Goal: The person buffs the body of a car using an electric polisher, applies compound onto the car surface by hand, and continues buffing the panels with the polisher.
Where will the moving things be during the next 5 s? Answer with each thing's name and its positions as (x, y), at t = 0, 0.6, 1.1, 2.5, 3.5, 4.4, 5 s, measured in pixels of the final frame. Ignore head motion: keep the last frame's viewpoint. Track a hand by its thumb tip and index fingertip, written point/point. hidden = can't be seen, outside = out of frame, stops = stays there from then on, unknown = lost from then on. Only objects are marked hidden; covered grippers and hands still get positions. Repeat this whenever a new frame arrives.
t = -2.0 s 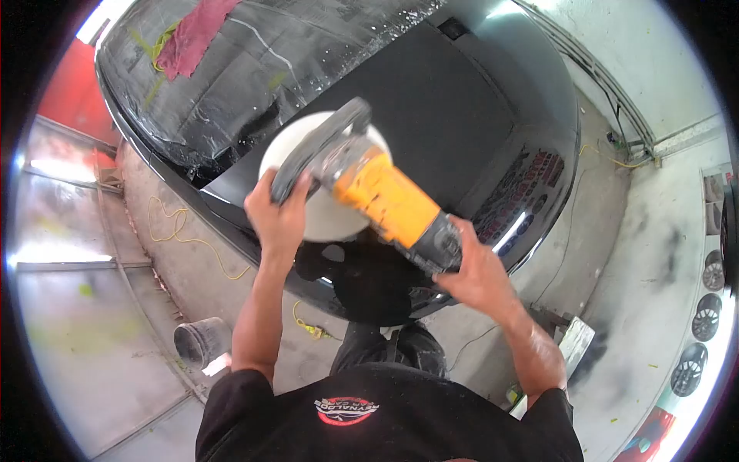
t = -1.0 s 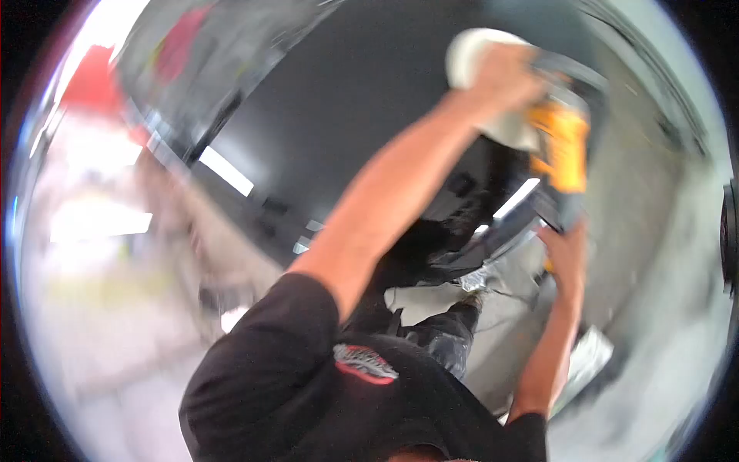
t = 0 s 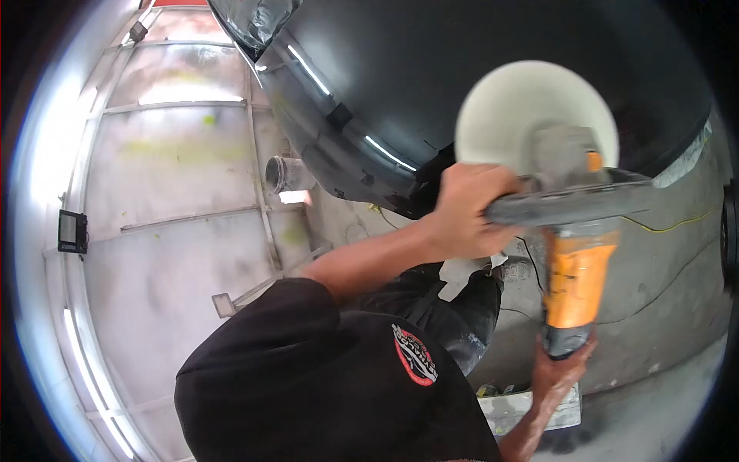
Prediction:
orange electric polisher with white pad: (572, 219) (308, 140) (244, 84) (284, 4) (276, 98) (375, 132) (387, 126)
left hand: (524, 212)/(512, 200) (249, 153)/(248, 153) (231, 96)/(233, 97) (266, 3)/outside (252, 111)/(254, 114) (325, 141)/(320, 131) (333, 131)/(327, 119)
right hand: (547, 340)/(593, 316) (379, 350)/(412, 299) (258, 117)/(263, 77) (302, 55)/(320, 20) (305, 134)/(313, 99) (389, 217)/(422, 191) (390, 230)/(420, 220)

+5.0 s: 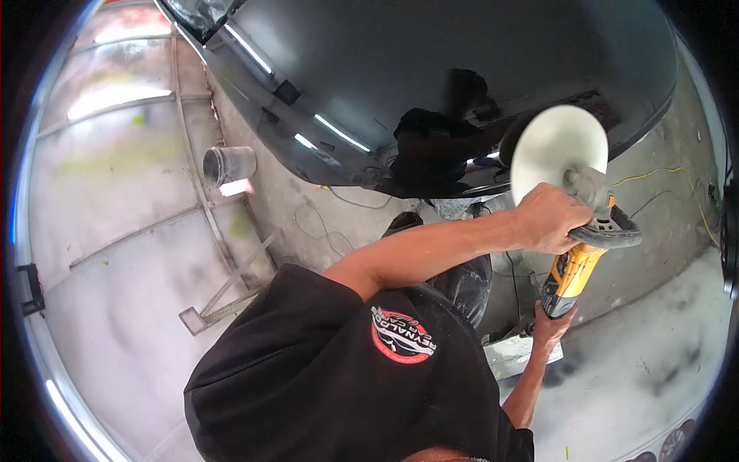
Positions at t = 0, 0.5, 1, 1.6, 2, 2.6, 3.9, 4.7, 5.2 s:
orange electric polisher with white pad: (583, 219) (289, 229) (261, 190) (418, 295) (396, 311) (393, 305) (282, 298) (253, 296) (233, 277)
left hand: (574, 243)/(573, 227) (249, 254)/(242, 248) (232, 204)/(224, 205) (398, 296)/(384, 291) (389, 323)/(384, 313) (387, 325)/(376, 317) (280, 303)/(282, 305) (253, 301)/(256, 303) (233, 282)/(235, 283)
right hand: (539, 304)/(575, 298) (328, 303)/(346, 277) (311, 257)/(327, 229) (467, 330)/(479, 332) (447, 358)/(458, 357) (460, 354)/(464, 356) (285, 226)/(292, 214) (249, 229)/(247, 212) (230, 205)/(215, 191)

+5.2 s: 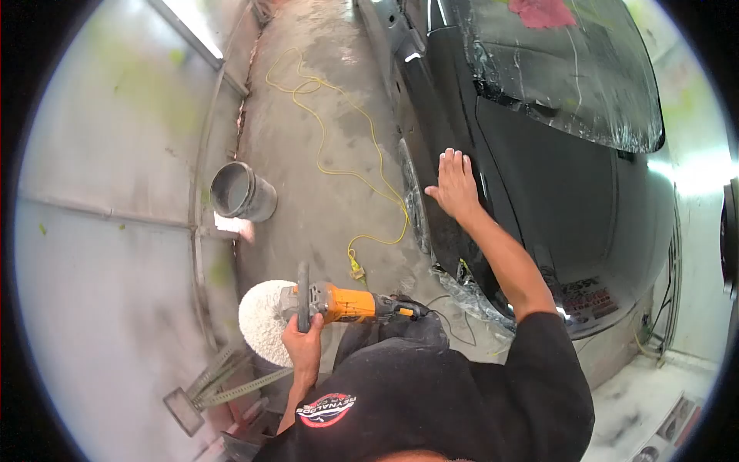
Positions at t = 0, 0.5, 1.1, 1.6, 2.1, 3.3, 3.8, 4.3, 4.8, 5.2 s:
orange electric polisher with white pad: (323, 304) (342, 207) (335, 85) (388, 54) (423, 48) (404, 81) (412, 87) (430, 120) (461, 200) (445, 186)
left hand: (317, 314)/(314, 317) (316, 201)/(311, 203) (317, 82)/(315, 82) (361, 38)/(359, 37) (385, 32)/(372, 20) (397, 48)/(401, 46) (412, 58)/(416, 52) (442, 99)/(446, 92) (488, 204)/(495, 196) (463, 187)/(474, 178)
right hand: (428, 192)/(444, 154) (520, 220)/(543, 216) (508, 203)/(530, 223) (521, 203)/(538, 224) (476, 157)/(502, 182) (326, 83)/(354, 124) (346, 72)/(361, 111) (362, 97)/(377, 130) (390, 161)/(402, 195) (374, 160)/(386, 189)

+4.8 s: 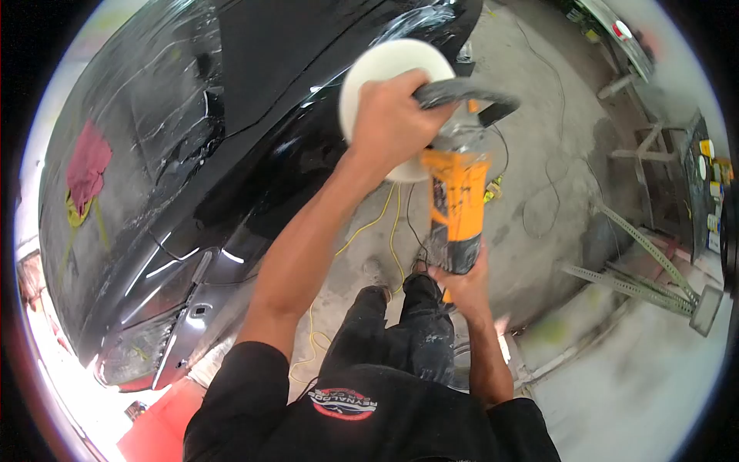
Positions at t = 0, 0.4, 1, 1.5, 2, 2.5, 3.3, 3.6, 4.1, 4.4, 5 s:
orange electric polisher with white pad: (450, 150) (442, 182) (307, 312) (317, 297) (437, 168) (406, 175) (440, 89) (388, 74) outside outside outside
left hand: (452, 106)/(431, 101) (449, 154)/(424, 145) (280, 331)/(268, 331) (287, 314)/(274, 318) (429, 139)/(409, 134) (367, 166)/(344, 177) (409, 56)/(388, 58) (332, 47)/(313, 71) outside outside outside
right hand: (433, 269)/(466, 231) (439, 289)/(465, 254) (342, 363)/(360, 333) (348, 358)/(370, 325) (434, 281)/(466, 239) (447, 297)/(474, 241) (495, 247)/(520, 193) (512, 221)/(517, 150) (603, 83)/(579, 45) (602, 44)/(582, 17) (616, 53)/(594, 25)

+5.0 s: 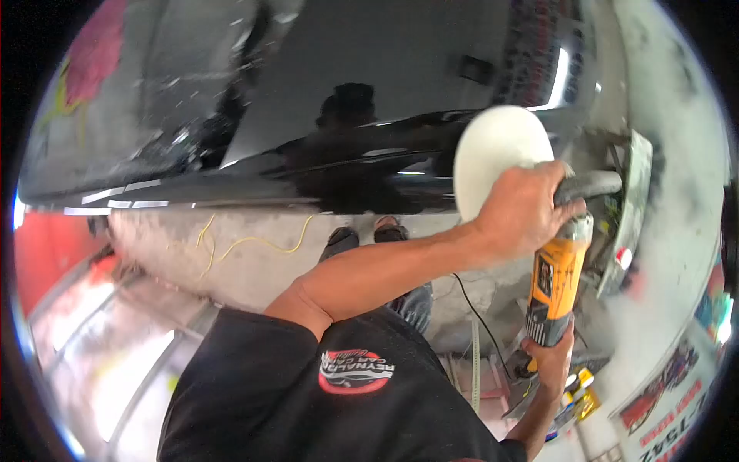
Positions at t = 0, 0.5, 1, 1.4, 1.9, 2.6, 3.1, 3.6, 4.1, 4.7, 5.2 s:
orange electric polisher with white pad: (557, 225) (367, 257) (382, 253) (552, 201) (590, 201) (599, 193) (528, 213) (440, 222) (582, 207) (493, 235) (343, 242)
left hand: (575, 207)/(560, 185) (317, 275)/(295, 267) (336, 257)/(316, 249) (576, 176)/(553, 163) (617, 174)/(598, 164) (625, 167)/(609, 156) (548, 195)/(528, 174) (413, 225)/(379, 218) (608, 179)/(585, 169) (491, 227)/(470, 205) (280, 256)/(262, 253)
right hand: (527, 343)/(555, 306) (411, 372)/(446, 330) (418, 365)/(453, 320) (530, 324)/(556, 284) (565, 310)/(582, 275) (573, 291)/(583, 267) (505, 336)/(534, 297) (461, 351)/(496, 296) (559, 317)/(574, 289) (489, 354)/(524, 316) (410, 357)/(442, 300)

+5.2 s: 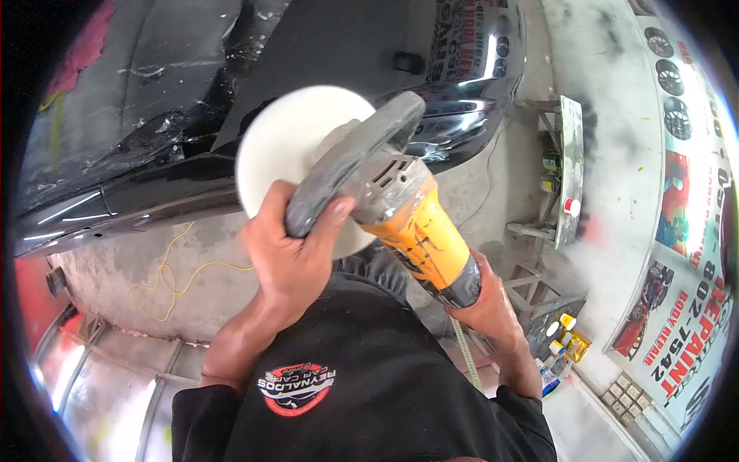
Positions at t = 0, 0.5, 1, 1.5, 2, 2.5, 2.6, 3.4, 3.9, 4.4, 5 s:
orange electric polisher with white pad: (381, 194) (525, 159) (549, 136) (439, 151) (378, 151) (465, 181) (492, 177) (507, 194) (346, 236) (460, 200) (530, 169)
left hand: (344, 198)/(314, 205) (537, 128)/(518, 124) (562, 107)/(545, 101) (412, 152)/(377, 163) (324, 153)/(296, 156) (474, 169)/(455, 156) (508, 156)/(491, 144) (515, 178)/(499, 164) (312, 262)/(283, 261) (471, 188)/(446, 179) (548, 152)/(536, 140)
right hand: (449, 305)/(463, 244) (528, 269)/(537, 236) (554, 239)/(566, 211) (509, 276)/(528, 213) (440, 277)/(461, 219) (477, 297)/(496, 254) (496, 290)/(513, 252) (524, 297)/(539, 258) (415, 330)/(435, 277) (474, 303)/(492, 260) (523, 260)/(533, 232)

